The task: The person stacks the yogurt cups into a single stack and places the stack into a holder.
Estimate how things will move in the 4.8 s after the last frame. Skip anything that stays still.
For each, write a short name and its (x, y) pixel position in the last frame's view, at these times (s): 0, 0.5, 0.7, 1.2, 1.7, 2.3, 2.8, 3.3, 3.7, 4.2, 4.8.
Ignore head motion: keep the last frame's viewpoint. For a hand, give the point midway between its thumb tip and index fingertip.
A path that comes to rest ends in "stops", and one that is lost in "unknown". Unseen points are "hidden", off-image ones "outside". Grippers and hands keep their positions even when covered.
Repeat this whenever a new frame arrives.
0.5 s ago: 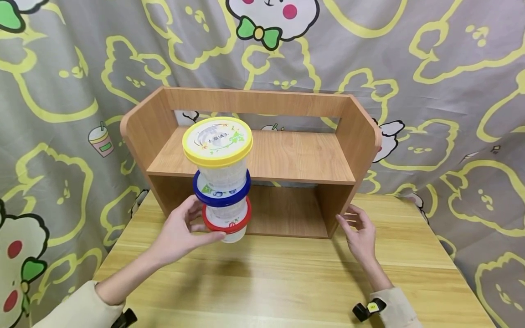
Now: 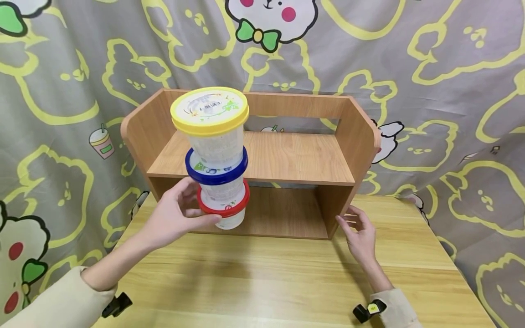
stack of three yogurt cups with yellow, blue and red lids: (217, 164) (212, 141) (213, 133) (220, 120) (217, 110) (223, 109) (227, 107) stops
left hand: (215, 199) (212, 180) (212, 173) (216, 157) (215, 147) (219, 143) (221, 141) (223, 140) (224, 139) (225, 139) (218, 141)

